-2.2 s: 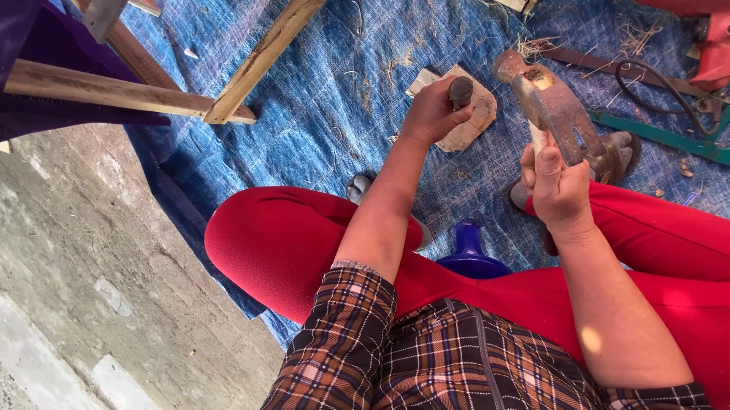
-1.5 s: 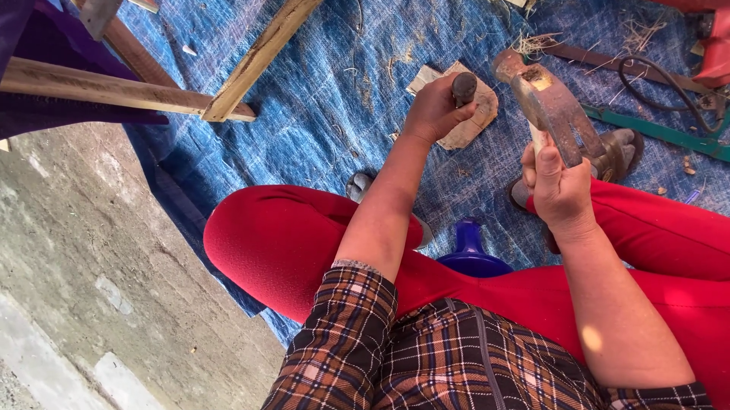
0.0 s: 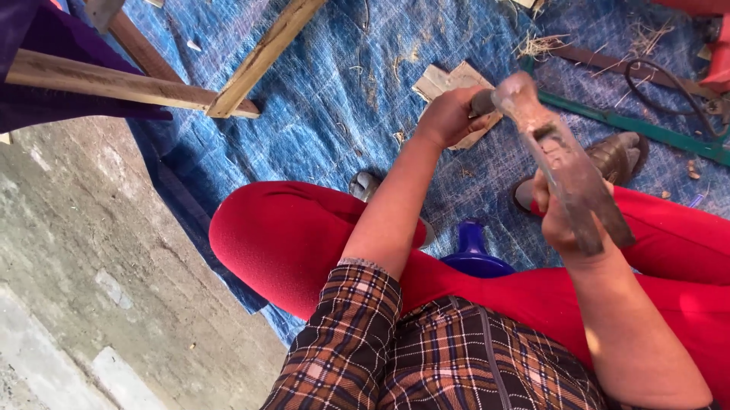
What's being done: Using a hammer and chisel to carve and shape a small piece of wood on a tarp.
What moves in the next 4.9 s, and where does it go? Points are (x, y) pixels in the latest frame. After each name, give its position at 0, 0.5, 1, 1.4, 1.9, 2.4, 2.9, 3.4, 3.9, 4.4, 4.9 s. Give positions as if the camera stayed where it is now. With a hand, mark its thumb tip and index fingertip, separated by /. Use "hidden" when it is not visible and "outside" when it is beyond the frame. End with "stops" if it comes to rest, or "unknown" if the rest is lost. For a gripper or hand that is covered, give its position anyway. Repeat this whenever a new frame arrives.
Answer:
claw hammer: (559, 165) (567, 162) (545, 150) (543, 139) (531, 128) (531, 135) (563, 125) (560, 123) (557, 123) (578, 124) (583, 125)
dark-handled chisel: (481, 104) (485, 109) (480, 107) (478, 103) (476, 105) (472, 104) (470, 92) (470, 94) (473, 96) (475, 91) (478, 92)
left hand: (480, 94)/(487, 103) (493, 122)/(490, 113) (480, 128)/(488, 109) (486, 121)/(478, 109) (486, 123)/(478, 106) (483, 124)/(472, 113) (490, 111)/(470, 109) (491, 113)/(470, 112) (491, 117)/(474, 110) (480, 117)/(483, 102) (483, 115)/(483, 102)
right hand: (553, 169)/(542, 141) (568, 177)/(549, 157) (554, 176)/(542, 140) (550, 164)/(527, 145) (530, 154)/(519, 174) (532, 161)/(514, 184) (572, 150)/(536, 163) (568, 151)/(533, 163) (564, 148)/(529, 160) (578, 163)/(549, 140) (582, 160)/(553, 140)

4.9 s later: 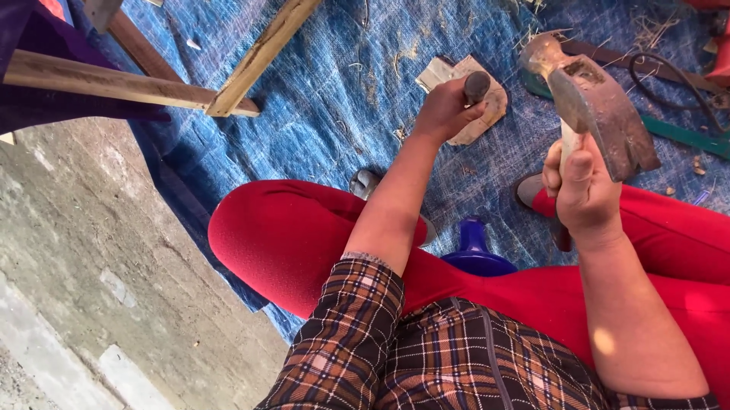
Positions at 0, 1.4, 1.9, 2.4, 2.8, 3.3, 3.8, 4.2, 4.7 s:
claw hammer: (582, 120) (537, 122) (528, 136) (567, 164) (510, 145) (573, 166) (523, 132) (545, 151) (521, 132)
dark-handled chisel: (476, 88) (481, 104) (474, 99) (479, 104) (472, 109) (488, 91) (478, 92) (490, 100) (480, 105)
left hand: (481, 111)/(481, 98) (488, 114)/(482, 103) (487, 122)/(473, 112) (477, 124)/(485, 101) (488, 125)/(477, 113) (499, 109)/(495, 92) (493, 115)/(491, 99) (500, 120)/(497, 105) (494, 124)/(486, 113)
right hand: (581, 156)/(551, 136) (539, 150)/(523, 177) (523, 163)/(519, 183) (555, 171)/(529, 180) (516, 164)/(509, 174) (523, 175)/(542, 157) (513, 154)/(514, 142) (518, 155)/(519, 133) (501, 147)/(505, 145)

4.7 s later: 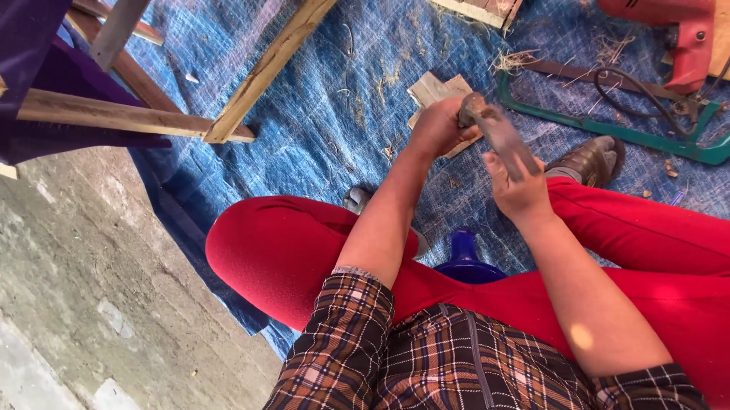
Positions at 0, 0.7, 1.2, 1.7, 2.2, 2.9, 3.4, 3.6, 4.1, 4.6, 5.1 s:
claw hammer: (502, 142) (548, 135) (547, 134) (541, 134) (495, 146) (539, 159) (533, 135) (541, 135) (538, 135) (535, 136) (529, 136)
dark-handled chisel: (464, 118) (461, 104) (460, 106) (459, 106) (463, 117) (465, 108) (461, 111) (454, 103) (454, 102) (457, 106) (456, 108)
left hand: (479, 136)/(471, 126) (477, 120)/(465, 110) (475, 123)/(463, 112) (478, 122)/(467, 112) (467, 106)/(471, 111) (469, 112)/(474, 110) (472, 123)/(465, 119) (471, 122)/(456, 114) (467, 121)/(457, 109) (466, 125)/(461, 110) (461, 127)/(460, 113)
right hand: (483, 157)/(488, 155) (543, 138)/(521, 156) (543, 138)/(520, 155) (542, 144)/(514, 159) (487, 158)/(491, 163) (518, 164)/(490, 135) (532, 143)/(510, 173) (550, 140)/(515, 162) (545, 137)/(514, 158) (540, 137)/(511, 157) (532, 139)/(506, 161)

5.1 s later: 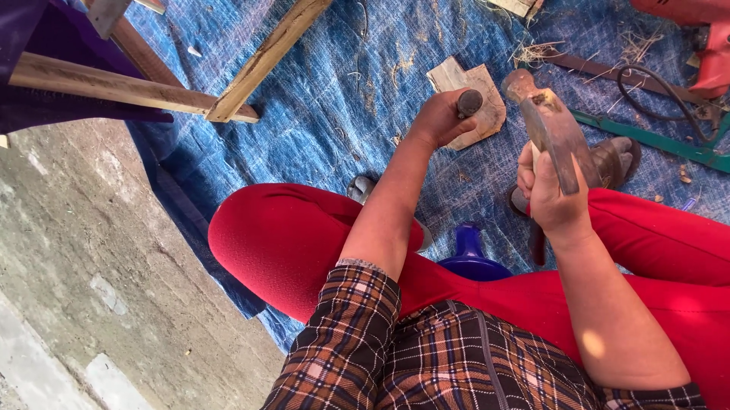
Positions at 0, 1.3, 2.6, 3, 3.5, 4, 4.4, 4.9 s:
claw hammer: (547, 137) (561, 134) (511, 147) (530, 124) (608, 105) (662, 176) (646, 174) (645, 172)
dark-handled chisel: (469, 104) (460, 105) (432, 126) (428, 120) (454, 84) (454, 86) (436, 86) (443, 87)
small octagonal wood piece with tab: (474, 109) (474, 109) (468, 113) (469, 121) stops
left hand: (474, 124)/(473, 109) (472, 124)/(469, 114) (451, 114)/(437, 116) (445, 118)/(432, 127) (470, 93)/(461, 87) (466, 97)/(464, 74) (458, 85)/(438, 81) (462, 88)/(444, 81)
right hand: (551, 141)/(521, 162) (566, 137)/(534, 153) (495, 152)/(491, 134) (510, 134)/(508, 114) (590, 93)/(569, 97) (635, 161)/(617, 167) (618, 159)/(602, 164) (619, 156)/(602, 163)

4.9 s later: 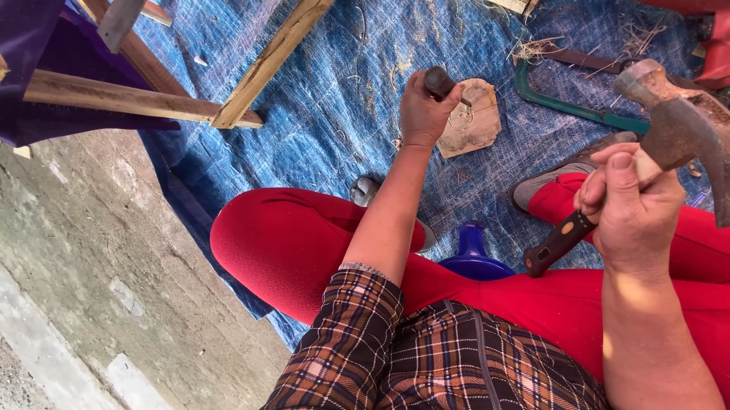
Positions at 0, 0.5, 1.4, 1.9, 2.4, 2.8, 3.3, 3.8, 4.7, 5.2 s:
claw hammer: (648, 167) (647, 165) (564, 125) (554, 116) (542, 112) (511, 116) (520, 116) (519, 120) (517, 111) (522, 113)
dark-handled chisel: (441, 85) (447, 88) (463, 94) (470, 92) (471, 93) (468, 95) (470, 98) (470, 99) (476, 92) (481, 94)
left hand: (461, 86)/(442, 79) (465, 91)/(450, 81) (482, 100)/(472, 94) (492, 99)/(475, 94) (492, 106)/(480, 91) (494, 113)/(474, 96) (492, 114)/(469, 104) (481, 112)/(468, 100) (485, 112)/(487, 105) (491, 114)/(487, 102)
right hand: (619, 152)/(602, 159) (618, 151)/(601, 158) (549, 144)/(538, 132) (510, 130)/(520, 121) (491, 124)/(510, 102) (486, 141)/(502, 131) (486, 139)/(506, 127) (500, 137)/(527, 132) (506, 135)/(527, 131) (502, 131)/(518, 122)

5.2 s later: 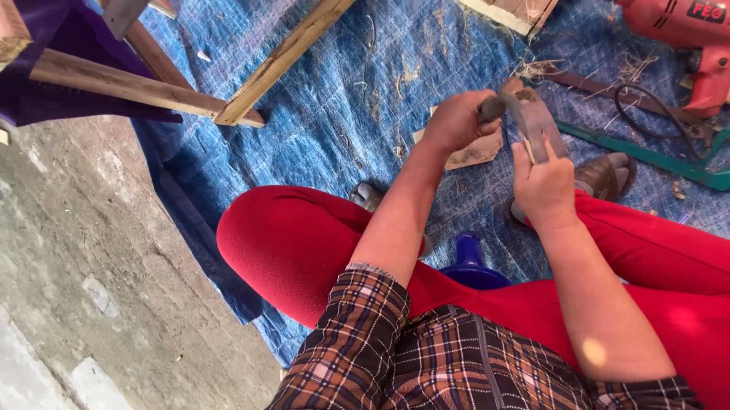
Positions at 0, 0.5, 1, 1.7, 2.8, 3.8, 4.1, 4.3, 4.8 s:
claw hammer: (532, 130) (527, 130) (529, 131) (586, 123) (523, 132) (535, 135) (583, 159) (534, 138) (537, 136)
left hand: (499, 129)/(495, 117) (498, 132)/(491, 120) (492, 120)/(493, 127) (487, 118)/(487, 101) (497, 126)/(490, 111) (500, 128)/(497, 112) (493, 124)/(498, 106) (503, 125)/(494, 112) (501, 127)/(493, 114)
right hand: (511, 145)/(527, 138) (503, 147)/(519, 134) (511, 149)/(514, 142) (555, 134)/(566, 131) (505, 135)/(516, 128) (505, 146)/(521, 134) (540, 152)/(547, 137) (507, 153)/(519, 148) (500, 144)/(532, 149)

